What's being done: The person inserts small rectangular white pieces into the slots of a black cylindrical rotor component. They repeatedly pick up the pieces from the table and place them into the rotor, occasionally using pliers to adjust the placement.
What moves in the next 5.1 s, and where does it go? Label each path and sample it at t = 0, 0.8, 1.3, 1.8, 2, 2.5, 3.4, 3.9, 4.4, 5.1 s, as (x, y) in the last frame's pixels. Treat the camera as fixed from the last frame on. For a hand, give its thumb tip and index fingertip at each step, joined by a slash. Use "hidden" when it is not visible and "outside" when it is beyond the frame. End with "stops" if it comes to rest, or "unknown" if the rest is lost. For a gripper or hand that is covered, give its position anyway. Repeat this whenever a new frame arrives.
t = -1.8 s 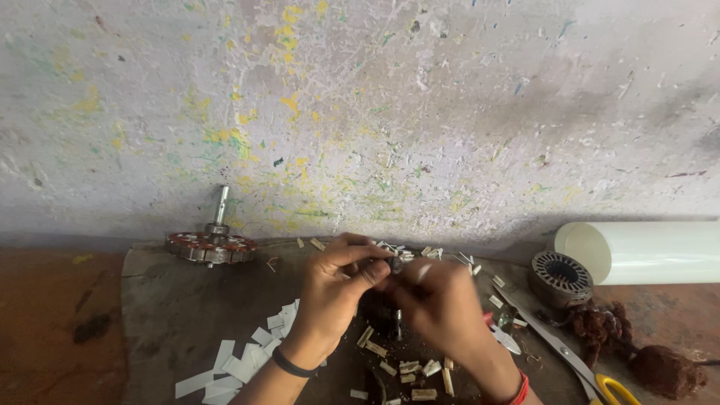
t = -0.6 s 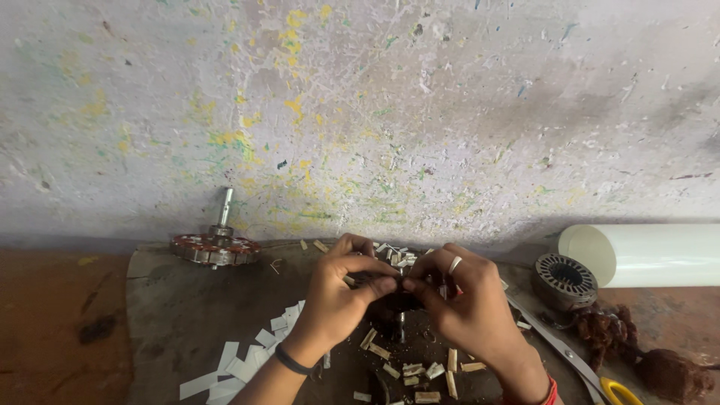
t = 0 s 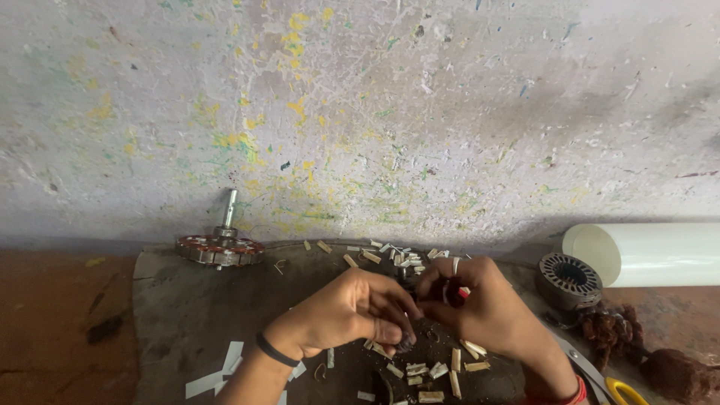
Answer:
small dark ball of wound wire: (404, 339) (391, 385) (388, 305) (380, 261) (383, 281) (324, 255) (335, 238) (312, 245) (331, 250) (322, 215)
left hand: (397, 334)/(411, 320) (389, 384)/(403, 377) (381, 303)/(393, 293) (371, 262)/(381, 252) (372, 278)/(384, 269) (313, 257)/(323, 247) (322, 241)/(330, 230) (300, 249)/(302, 234) (317, 251)/(327, 239) (312, 220)/(316, 210)
right hand: (427, 310)/(420, 294) (410, 346)/(398, 331) (427, 264)/(425, 256) (404, 315)/(398, 304) (403, 345)/(387, 321) (385, 294)/(380, 281) (428, 262)/(431, 263) (383, 295)/(383, 284) (424, 254)/(422, 258) (406, 291)/(396, 282)

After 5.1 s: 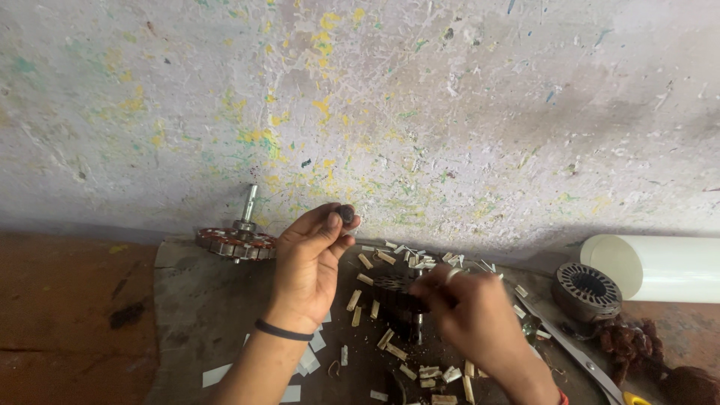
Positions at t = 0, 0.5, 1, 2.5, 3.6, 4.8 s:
small dark ball of wound wire: (345, 214) (358, 221) (329, 214) (422, 276) (411, 270) (422, 271)
left hand: (336, 218)/(340, 208) (347, 225)/(351, 215) (325, 216)/(323, 209) (415, 275)/(418, 265) (412, 265)/(412, 248) (417, 272)/(417, 258)
right hand: (426, 291)/(416, 282) (422, 302)/(430, 303) (410, 327)/(395, 322) (438, 287)/(437, 288) (409, 284)/(403, 286) (424, 285)/(421, 271)

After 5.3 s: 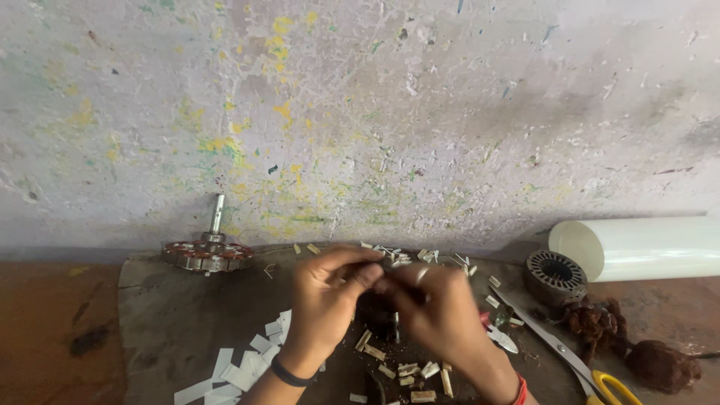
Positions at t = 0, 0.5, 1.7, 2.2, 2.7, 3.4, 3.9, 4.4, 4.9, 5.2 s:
small dark ball of wound wire: (381, 273) (388, 271) (390, 268) (403, 277) (392, 267) (393, 268) (405, 308) (358, 268) (364, 270) (348, 265)
left hand: (377, 271)/(378, 256) (380, 273)/(383, 259) (382, 273)/(384, 256) (396, 285)/(399, 266) (387, 274)/(389, 256) (384, 271)/(389, 258) (397, 307)/(403, 295) (346, 271)/(355, 254) (353, 272)/(362, 260) (332, 267)/(346, 255)
right hand: (383, 287)/(382, 277) (392, 284)/(391, 267) (401, 307)/(398, 291) (413, 275)/(410, 264) (408, 271)/(411, 269) (408, 266)/(411, 265) (414, 325)/(407, 315) (407, 283)/(402, 256) (410, 264)/(410, 265) (388, 345)/(378, 326)

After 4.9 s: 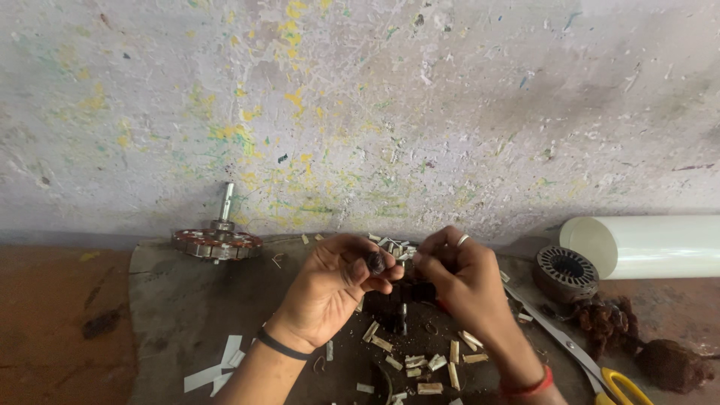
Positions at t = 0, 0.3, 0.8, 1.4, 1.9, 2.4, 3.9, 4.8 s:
small dark ball of wound wire: (375, 262) (359, 257) (361, 329) (326, 369) (354, 255) (356, 241) (395, 239) (390, 172)
left hand: (363, 264)/(373, 252) (343, 258)/(357, 246) (342, 318)/(363, 311) (327, 354)/(327, 355) (341, 255)/(353, 243) (353, 243)/(354, 231) (392, 243)/(393, 223) (387, 175)/(390, 161)
right hand: (420, 258)/(421, 259) (396, 338)/(387, 319) (396, 282)/(391, 275) (394, 326)/(385, 319) (407, 262)/(409, 258) (377, 286)/(381, 282) (412, 257)/(415, 238) (399, 237)/(390, 229)

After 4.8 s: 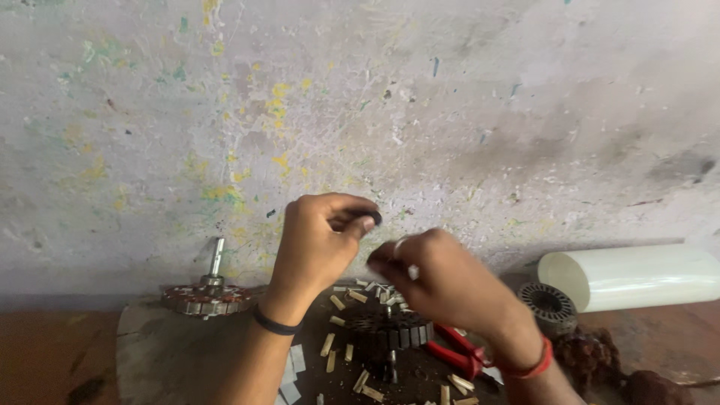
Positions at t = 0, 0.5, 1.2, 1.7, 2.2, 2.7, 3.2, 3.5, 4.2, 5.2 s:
small dark ball of wound wire: (374, 218) (299, 53) (351, 56) (372, 172) (391, 204) (397, 215) (407, 230) (391, 213) (393, 220) (394, 268)
left hand: (371, 220)/(373, 209) (282, 66)/(288, 52) (335, 65)/(337, 48) (367, 175)/(364, 155) (385, 209)/(388, 198) (392, 219)/(395, 201) (399, 233)/(403, 219) (386, 216)/(387, 205) (386, 221)/(394, 201) (387, 270)/(401, 246)
right hand: (382, 274)/(374, 267) (438, 259)/(424, 206) (340, 360)/(323, 336) (433, 281)/(440, 270) (391, 258)/(385, 261) (399, 220)/(395, 219) (418, 209)/(413, 209) (393, 254)/(388, 251) (398, 239)/(405, 257) (409, 261)/(407, 261)

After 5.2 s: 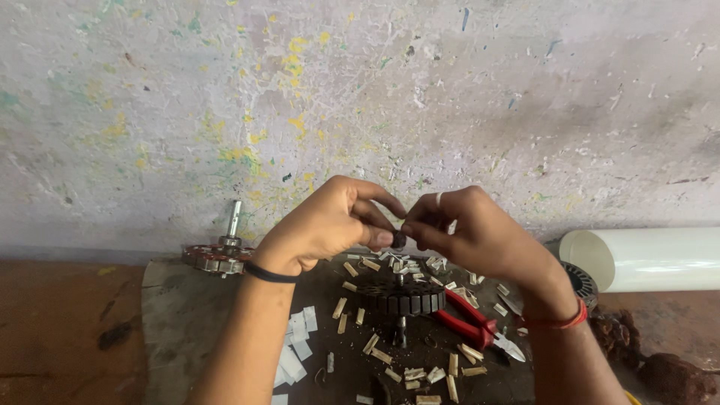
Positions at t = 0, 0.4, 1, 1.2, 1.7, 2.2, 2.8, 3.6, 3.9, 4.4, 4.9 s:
small dark ball of wound wire: (398, 239) (417, 238) (393, 296) (376, 291) (357, 331) (373, 274) (381, 191) (368, 183) (395, 225) (398, 215) (362, 181)
left hand: (391, 240)/(407, 216) (409, 242)/(424, 227) (381, 293)/(402, 284) (365, 290)/(386, 280) (344, 331)/(372, 324) (362, 275)/(384, 262) (375, 195)/(384, 179) (362, 184)/(374, 172) (386, 224)/(403, 212) (389, 211)/(404, 200) (358, 183)/(368, 167)
right hand: (414, 231)/(412, 231) (424, 275)/(413, 267) (414, 318)/(403, 314) (411, 335)/(393, 293) (398, 328)/(396, 311) (382, 290)/(374, 282) (403, 250)/(389, 247) (380, 308)/(373, 317) (379, 344)/(384, 351) (374, 335)/(370, 341) (385, 290)/(372, 294)

